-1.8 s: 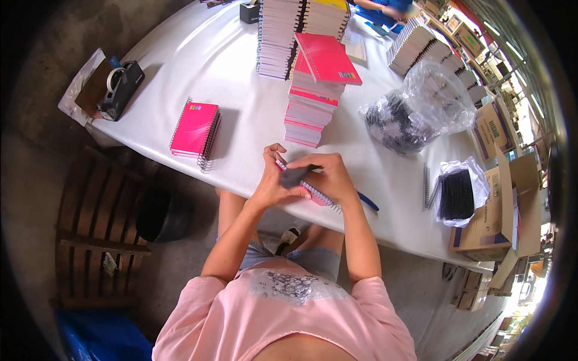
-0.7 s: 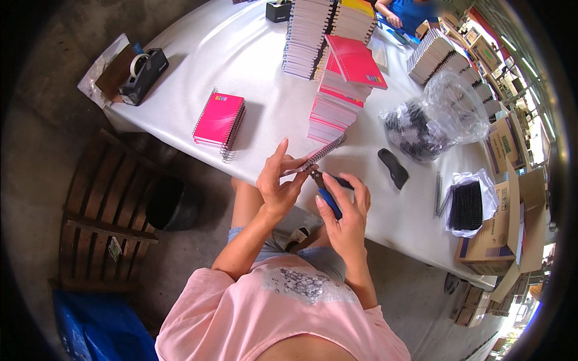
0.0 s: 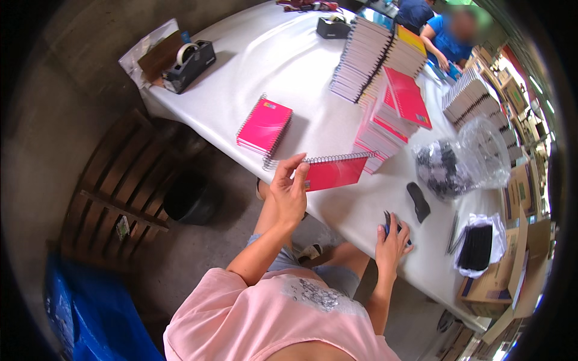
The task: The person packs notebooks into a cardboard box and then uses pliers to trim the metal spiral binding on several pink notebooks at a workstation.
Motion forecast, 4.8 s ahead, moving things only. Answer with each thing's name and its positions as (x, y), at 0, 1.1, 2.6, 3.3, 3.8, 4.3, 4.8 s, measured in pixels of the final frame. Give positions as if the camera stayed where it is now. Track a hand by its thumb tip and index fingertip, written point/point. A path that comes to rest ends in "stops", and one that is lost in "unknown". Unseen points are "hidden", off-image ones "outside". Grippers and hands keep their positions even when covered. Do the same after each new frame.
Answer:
pink notebook: (336, 172) (264, 125) stops
pink notebook: (408, 97) (408, 97) (337, 200) (339, 201) (340, 198) (346, 203) (347, 199)
metal spiral coil: hidden hidden (468, 218) (411, 220) (376, 216) stops
left hand: (309, 166)/(300, 152) (236, 136)/(221, 124) (356, 210)/(344, 194) (359, 212)/(347, 194) (360, 213)/(348, 192) (365, 214)/(354, 184) (363, 215)/(351, 193)
right hand: (378, 228)/(389, 215) (393, 102)/(419, 87) (465, 227)/(470, 216) (412, 222)/(413, 210) (373, 215)/(370, 209) (373, 216)/(376, 199) (380, 219)/(377, 206)

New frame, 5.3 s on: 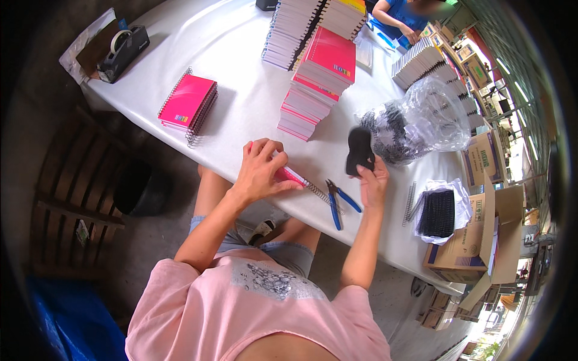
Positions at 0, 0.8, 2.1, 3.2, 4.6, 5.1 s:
pink notebook: (284, 171) (282, 173) (293, 172) (278, 141) (186, 98) (196, 101)
blue-handled pliers: (337, 199) (337, 199) (337, 199) (276, 195) hidden (339, 195)
black rubber pad: (359, 151) (309, 173) (346, 154) (353, 166) stops
metal spiral coil: (312, 188) (312, 197) (297, 167) (288, 139) (174, 91) (184, 90)
left hand: (300, 187)/(281, 165) (296, 187)/(277, 159) (284, 162)/(268, 143) (269, 159)/(235, 129) (167, 121)/(159, 108) (186, 126)/(176, 104)
right hand: (358, 172)/(359, 159) (316, 177)/(308, 165) (351, 168)/(357, 154) (284, 199)/(277, 180) (174, 110)/(157, 93) (209, 80)/(217, 67)

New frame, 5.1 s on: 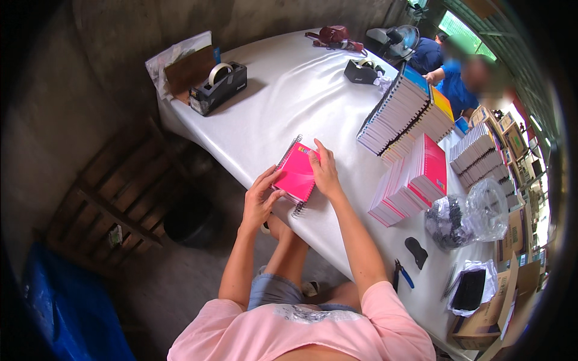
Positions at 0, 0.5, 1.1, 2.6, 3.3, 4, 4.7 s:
pink notebook: (434, 163) (430, 161) (377, 241) (366, 249) stops
black rubber pad: (416, 252) (416, 252) (416, 252) (416, 252) (424, 245) (392, 265) (380, 242)
metal spiral coil: hidden hidden hidden (386, 265) (387, 269) (386, 271) (376, 255)
left hand: (286, 194)/(278, 169) (280, 182)/(265, 163) (368, 236)/(374, 231) (377, 266)/(375, 239) (378, 266)/(368, 246) (376, 265)/(367, 242) (371, 259)/(359, 212)
right hand: (311, 154)/(316, 140) (435, 172)/(436, 172) (426, 256)/(440, 246) (389, 264)/(384, 258) (412, 255)/(418, 242) (390, 257)/(386, 248) (382, 243)/(379, 231)

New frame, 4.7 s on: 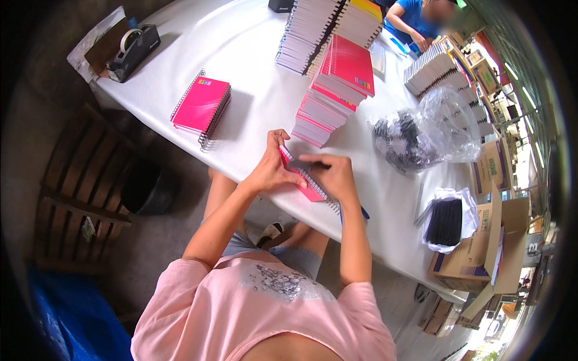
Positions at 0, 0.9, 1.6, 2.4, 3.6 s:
pink notebook: (303, 180) (311, 164) (304, 153) (240, 135) (198, 100)
blue-handled pliers: (360, 211) (348, 206) (296, 207) (341, 212) hidden
black rubber pad: (302, 165) (389, 188) stops
metal spiral coil: (313, 185) (316, 160) (312, 152) (236, 112) (183, 93)
left hand: (306, 190)/(287, 138) (298, 165)/(287, 142) (286, 172)/(274, 142) (194, 136)/(188, 129) (149, 121)/(145, 111)
right hand: (318, 170)/(310, 156) (342, 211)/(357, 199) (308, 207)/(295, 188) (259, 131)/(270, 109) (367, 79)/(378, 78)

